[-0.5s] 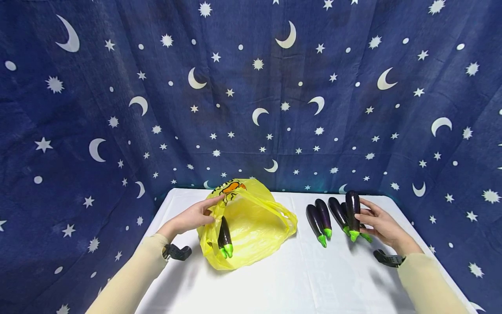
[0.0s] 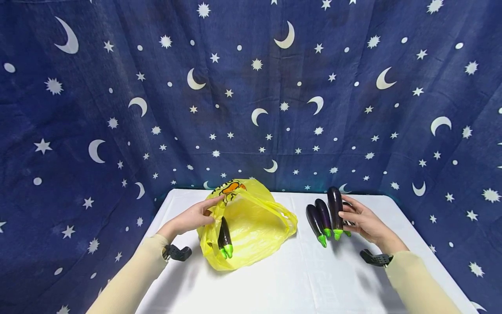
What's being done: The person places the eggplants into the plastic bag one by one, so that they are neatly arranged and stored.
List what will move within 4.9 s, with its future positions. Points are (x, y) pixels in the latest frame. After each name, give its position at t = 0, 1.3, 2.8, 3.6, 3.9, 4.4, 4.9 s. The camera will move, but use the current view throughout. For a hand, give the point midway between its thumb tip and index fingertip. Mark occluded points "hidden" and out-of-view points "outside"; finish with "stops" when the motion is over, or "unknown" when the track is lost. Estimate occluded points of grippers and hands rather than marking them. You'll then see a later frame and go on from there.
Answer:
purple eggplant with green stem: (336, 212) (287, 221) (237, 228) (233, 227) stops
right hand: (343, 205) (291, 213) (239, 219) (233, 220) (232, 221) stops

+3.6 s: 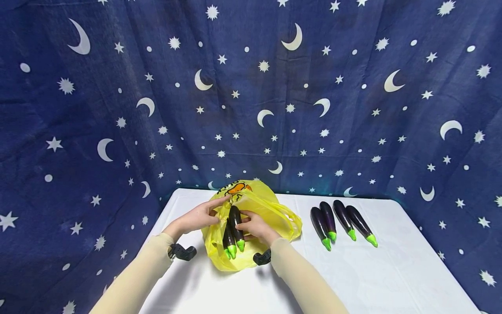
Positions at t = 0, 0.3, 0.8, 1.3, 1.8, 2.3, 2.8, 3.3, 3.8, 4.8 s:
right hand: (237, 220) (236, 221) (235, 223) (234, 224) (235, 223) (238, 224) (242, 226) (251, 227) (268, 220) (318, 207)

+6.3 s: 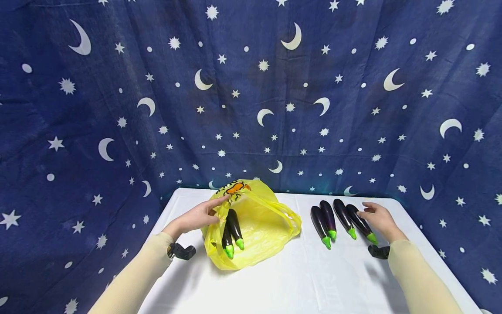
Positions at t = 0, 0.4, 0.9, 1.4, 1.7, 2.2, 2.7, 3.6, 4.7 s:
purple eggplant with green stem: (360, 223) (360, 223) (361, 223) (366, 231) (368, 240) stops
right hand: (364, 209) (366, 215) (369, 220) (372, 228) (375, 234) stops

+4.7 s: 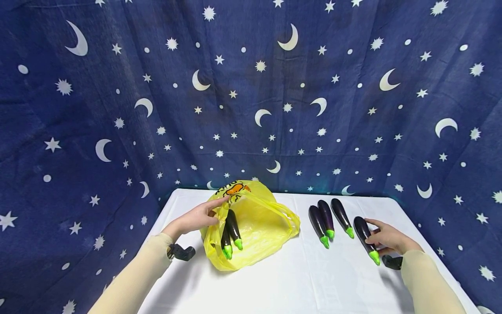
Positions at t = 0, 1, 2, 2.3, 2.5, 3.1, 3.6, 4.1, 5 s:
purple eggplant with green stem: (366, 239) (356, 219) (319, 217) (309, 219) (301, 222) (282, 230) (263, 235) (249, 231) (244, 220)
right hand: (370, 232) (363, 213) (325, 211) (315, 213) (307, 215) (286, 224) (265, 228) (251, 225) (246, 215)

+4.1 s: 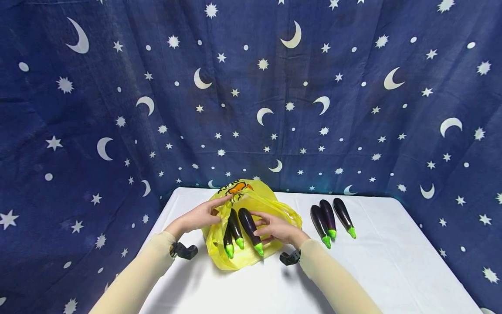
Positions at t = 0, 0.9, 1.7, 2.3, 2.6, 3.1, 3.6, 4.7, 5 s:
purple eggplant with green stem: (250, 230) (246, 219) (243, 221) stops
right hand: (253, 224) (248, 214) (245, 216) (245, 218) (245, 219) (247, 219) (249, 220) (264, 228) (270, 228)

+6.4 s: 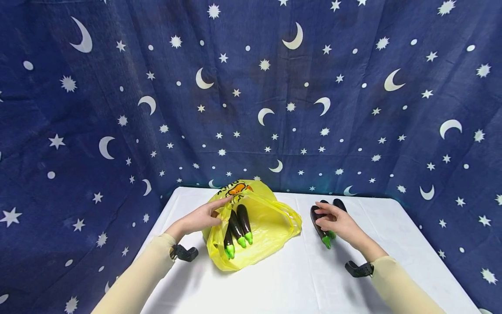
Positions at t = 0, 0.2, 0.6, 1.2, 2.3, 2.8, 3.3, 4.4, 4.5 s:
purple eggplant with green stem: (340, 206) (340, 206) (340, 206) (340, 206) (340, 206) (344, 216) (348, 219) (354, 234) (353, 234)
right hand: (318, 214) (326, 212) (337, 209) (344, 206) (351, 210) (352, 213) (353, 217) (354, 228) (354, 228)

